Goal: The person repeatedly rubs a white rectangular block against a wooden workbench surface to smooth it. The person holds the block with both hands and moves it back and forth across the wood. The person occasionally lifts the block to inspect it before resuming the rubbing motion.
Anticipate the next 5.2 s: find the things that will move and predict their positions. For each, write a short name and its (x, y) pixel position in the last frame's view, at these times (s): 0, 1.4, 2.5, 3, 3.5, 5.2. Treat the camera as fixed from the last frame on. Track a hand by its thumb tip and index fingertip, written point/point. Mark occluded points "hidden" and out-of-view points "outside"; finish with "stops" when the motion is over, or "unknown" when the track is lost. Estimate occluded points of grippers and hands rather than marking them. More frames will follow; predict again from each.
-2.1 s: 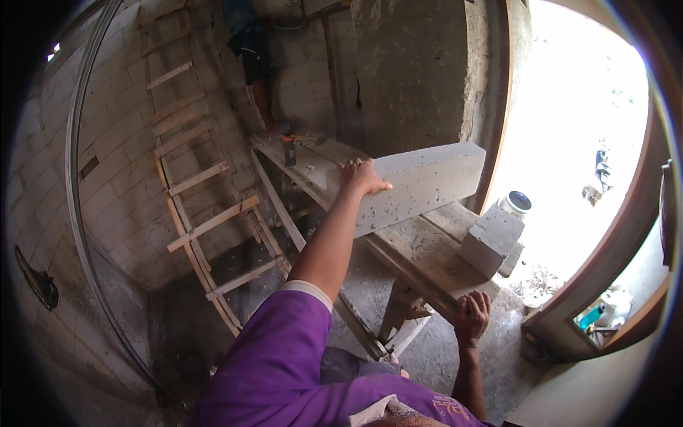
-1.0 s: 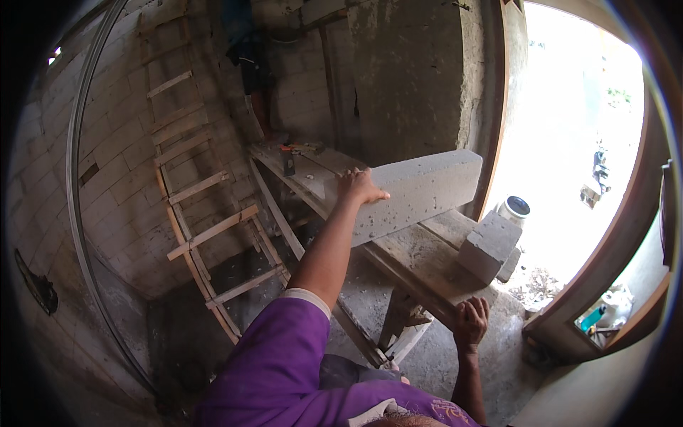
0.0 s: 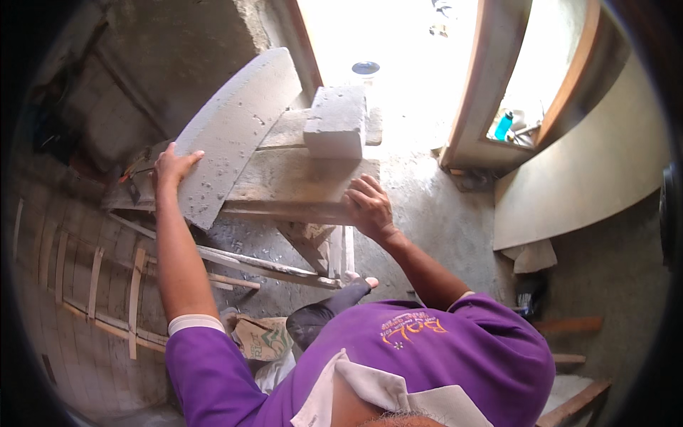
left hand: (200, 155)/(177, 145) (213, 149)/(184, 140) (213, 150)/(183, 139) (212, 151)/(183, 140) (213, 151)/(183, 140) (199, 151)/(179, 141)

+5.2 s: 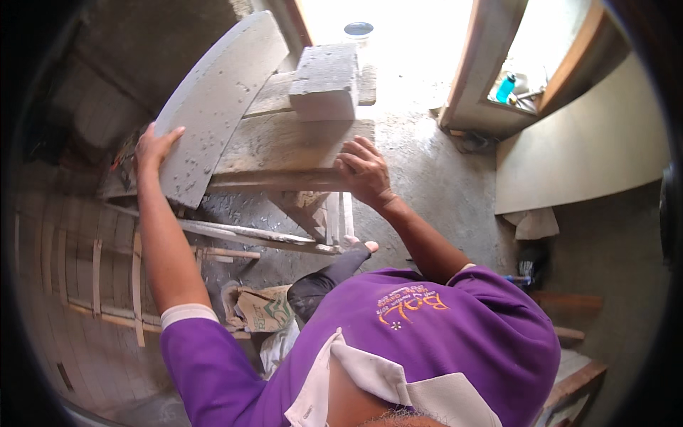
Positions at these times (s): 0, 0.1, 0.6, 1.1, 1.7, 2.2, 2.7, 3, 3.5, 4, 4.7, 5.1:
left hand: (179, 131)/(158, 124) (177, 130)/(154, 124) (178, 131)/(152, 125) (177, 129)/(155, 123) (191, 127)/(161, 123) stops

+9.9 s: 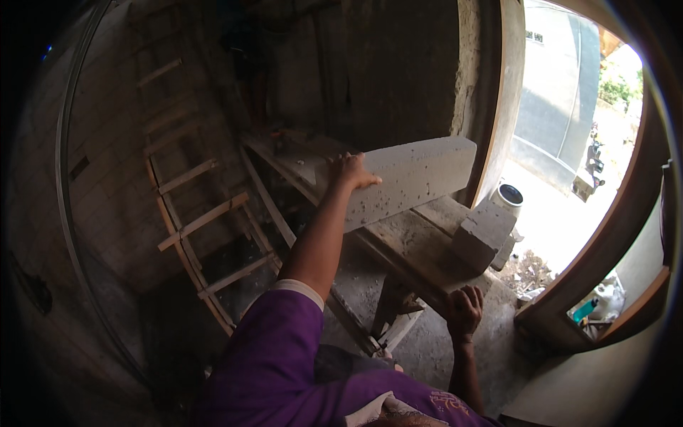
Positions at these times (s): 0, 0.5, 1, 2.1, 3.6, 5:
long white rectangular concrete block: (402, 178) (402, 179) (401, 179) (396, 179) (393, 179) (296, 73)
left hand: (379, 183)/(361, 154) (378, 182)/(360, 155) (377, 183)/(359, 154) (378, 181)/(359, 154) (340, 203)/(320, 187) (394, 239)/(381, 225)

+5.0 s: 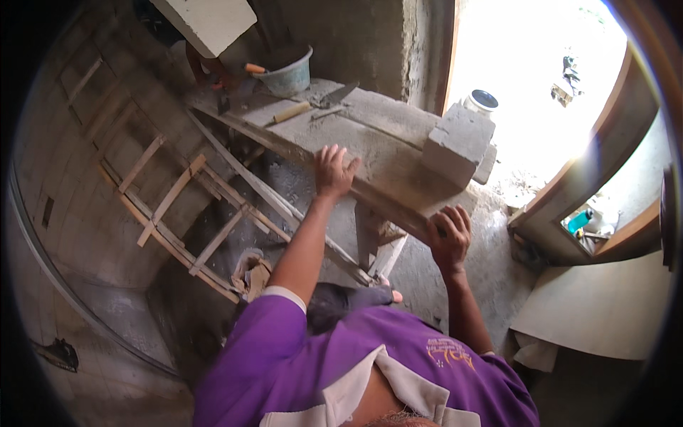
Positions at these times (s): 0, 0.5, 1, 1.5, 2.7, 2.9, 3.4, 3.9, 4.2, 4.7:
left hand: (360, 161)/(343, 149) (363, 160)/(348, 147) (362, 161)/(347, 147) (362, 160)/(348, 147) (363, 160)/(347, 146) (363, 161)/(348, 146) (363, 160)/(349, 147) (363, 159)/(348, 145) (352, 164)/(342, 158) (325, 161)/(321, 147)
right hand: (432, 222)/(438, 218) (436, 219)/(440, 216) (434, 219)/(438, 217) (434, 220)/(439, 216) (435, 221)/(440, 217) (436, 221)/(441, 218) (435, 219)/(439, 218) (435, 218)/(438, 217) (429, 220)/(435, 218) (485, 271)/(487, 272)

